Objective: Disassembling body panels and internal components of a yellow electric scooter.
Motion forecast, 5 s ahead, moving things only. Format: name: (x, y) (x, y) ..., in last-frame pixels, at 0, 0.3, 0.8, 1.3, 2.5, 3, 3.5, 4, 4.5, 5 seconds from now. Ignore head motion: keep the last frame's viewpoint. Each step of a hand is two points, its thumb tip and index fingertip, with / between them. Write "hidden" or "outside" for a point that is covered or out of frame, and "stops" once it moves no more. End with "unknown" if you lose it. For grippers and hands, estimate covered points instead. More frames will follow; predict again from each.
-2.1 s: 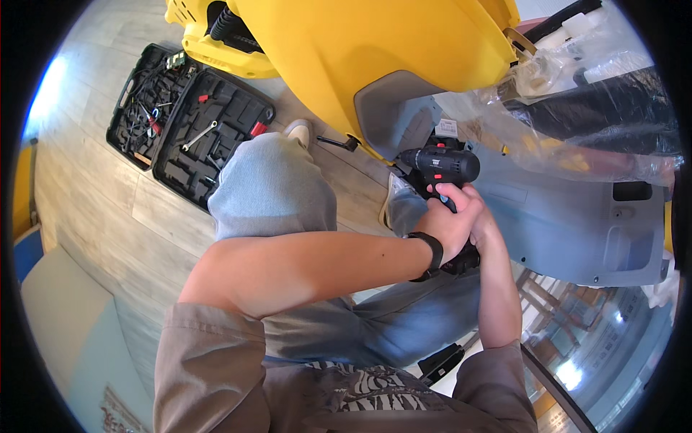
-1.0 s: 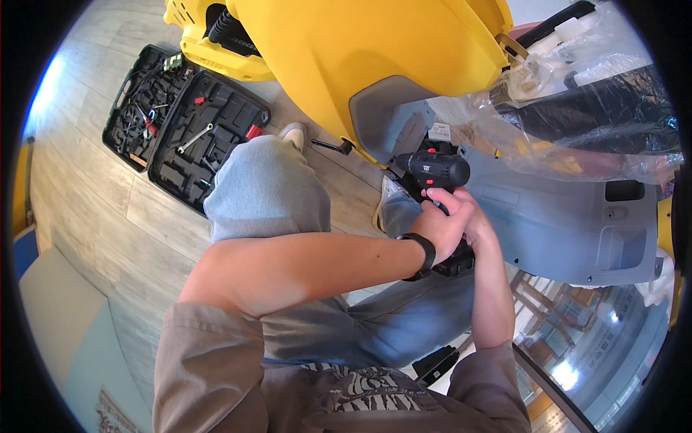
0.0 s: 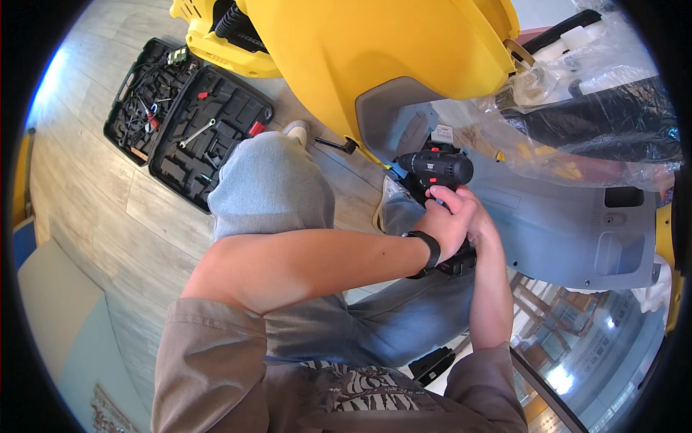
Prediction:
black cordless drill: (439, 175) (438, 175) (439, 176) (440, 177) (439, 177) (437, 177) (438, 177) (438, 177) (443, 178) (502, 198)
left hand: (471, 200)/(434, 211) (471, 199)/(433, 211) (471, 199)/(435, 212) (472, 201)/(435, 212) (472, 202)/(435, 212) (470, 201)/(434, 209) (469, 201)/(435, 209) (469, 202)/(436, 210) (474, 207)/(437, 211) (420, 194)/(418, 191)
right hand: (435, 191)/(433, 200) (434, 190)/(431, 199) (434, 192)/(433, 201) (436, 194)/(430, 197) (436, 192)/(433, 196) (434, 194)/(430, 195) (433, 195)/(432, 199) (433, 195)/(429, 195) (436, 198)/(431, 196) (516, 178)/(496, 178)

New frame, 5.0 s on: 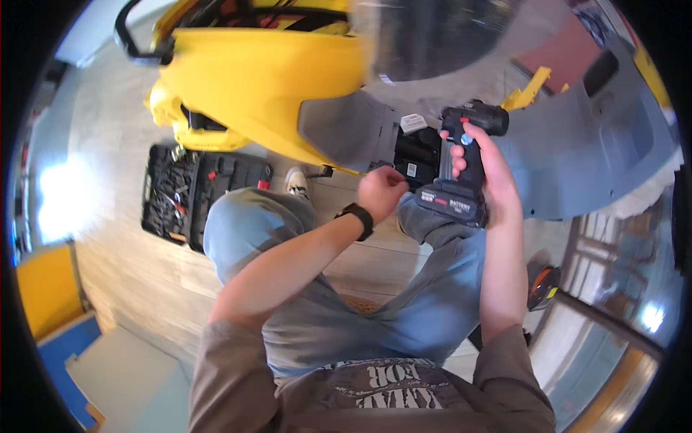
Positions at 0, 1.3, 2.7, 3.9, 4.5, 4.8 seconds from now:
black cordless drill: (465, 152) (509, 128) (443, 167) (503, 293) (422, 281) (409, 285)
left hand: (402, 186)/(402, 185) (351, 168)/(354, 155) (231, 247)/(235, 245) (297, 299)/(296, 302) (203, 307)/(200, 309) (180, 293)/(178, 294)
right hand: (467, 124)/(450, 136) (480, 114)/(462, 136) (462, 138)/(450, 141) (480, 308)/(509, 284) (412, 288)/(432, 277) (403, 295)/(421, 282)

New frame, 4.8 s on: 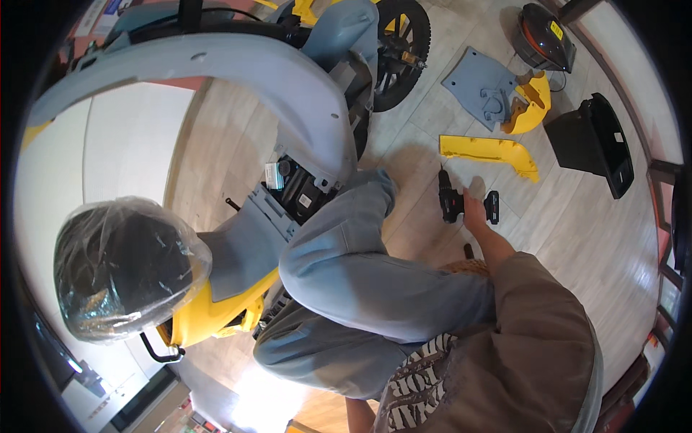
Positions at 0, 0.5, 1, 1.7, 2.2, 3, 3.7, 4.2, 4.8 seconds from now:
large grey leg shield panel: (276, 87) (276, 87) (276, 87) (251, 95) (242, 104) (241, 93) (256, 80) (248, 79) (256, 76)
left hand: (337, 386)/(338, 387) (298, 371)/(299, 371) (261, 354)/(271, 357) (307, 179)/(304, 184) (297, 181)/(299, 185) (290, 187)/(296, 184) (286, 195)/(293, 199) (282, 199)/(290, 196) (310, 205)/(308, 199)
right hand: (468, 214)/(467, 187) (463, 201)/(461, 193) (429, 144)/(433, 135) (222, 120)/(255, 109) (219, 98)/(252, 92) (235, 76)/(269, 71) (247, 51)/(275, 57) (239, 55)/(264, 58) (236, 44)/(266, 48)

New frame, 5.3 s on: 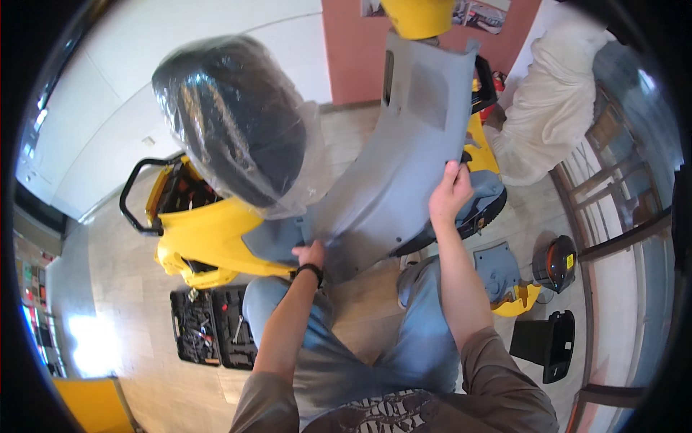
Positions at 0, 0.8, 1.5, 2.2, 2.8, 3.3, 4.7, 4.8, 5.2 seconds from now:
large grey leg shield panel: (398, 173) (405, 181) (400, 195) (527, 221) (581, 260) (622, 339) (592, 384) (592, 383) (590, 374)
left hand: (318, 241)/(303, 247) (346, 263)/(348, 266) (362, 300)/(371, 304) (374, 279)/(377, 280) (440, 264)/(438, 236) (514, 279)/(514, 263) (516, 348)/(510, 350) (518, 350)/(515, 368) (519, 359)/(512, 375)
right hand: (454, 161)/(449, 173) (472, 165)/(468, 177) (474, 212)/(467, 206) (582, 279)/(580, 265) (623, 328)/(620, 321) (635, 351)/(635, 363) unknown

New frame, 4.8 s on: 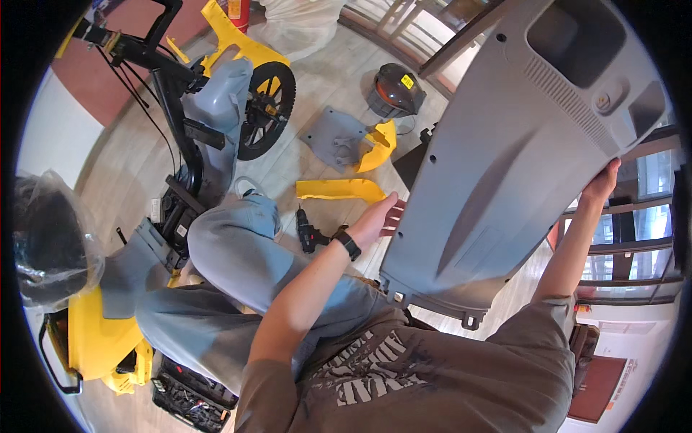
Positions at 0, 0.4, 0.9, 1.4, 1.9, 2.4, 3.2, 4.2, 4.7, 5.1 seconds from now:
large grey leg shield panel: (514, 168) (502, 162) (493, 167) (493, 166) (493, 163) (490, 158) (516, 144) (506, 149) (467, 148) (446, 156)
left hand: (394, 193)/(408, 210) (397, 203)/(408, 221) (394, 204)/(403, 223) (398, 208)/(403, 225) (397, 207)/(403, 223) (392, 199)/(406, 209) (414, 197)/(429, 203) (402, 176)/(422, 182) (407, 177)/(418, 180) (401, 178)/(413, 184)
right hand: (616, 164)/(605, 139) (597, 119)/(583, 104) (580, 109)/(565, 100) (582, 110)/(565, 100) (581, 107)/(567, 97) (587, 103)/(574, 94) (621, 87)/(611, 78) (599, 100)/(591, 86) (530, 74)/(531, 73) (508, 145)/(512, 141)

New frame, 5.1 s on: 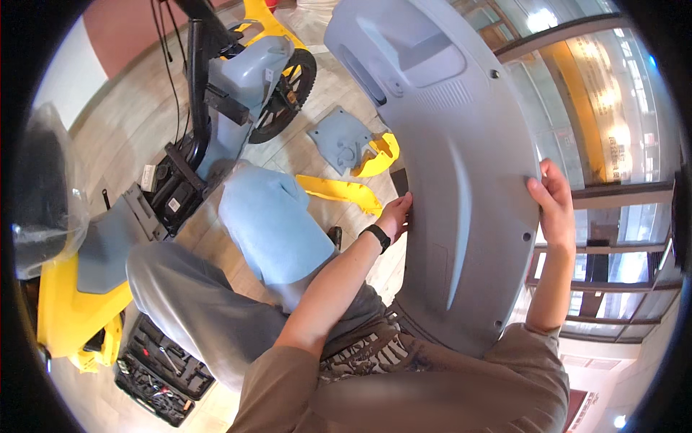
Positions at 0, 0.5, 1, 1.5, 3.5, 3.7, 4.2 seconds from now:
large grey leg shield panel: (460, 179) (465, 209) (417, 223) (395, 228) (388, 237) (397, 237) (397, 237)
left hand: (411, 191)/(420, 199) (390, 214)/(388, 212) (324, 265)/(327, 261) (314, 264)/(318, 261) (247, 263)/(242, 262) (258, 248)/(247, 248) (256, 224)/(239, 214)
right hand: (530, 182)/(533, 179) (501, 212)/(503, 209) (427, 255)/(430, 253) (389, 258)/(391, 254) (364, 261)/(365, 256) (394, 255)/(394, 254) (429, 256)/(432, 255)

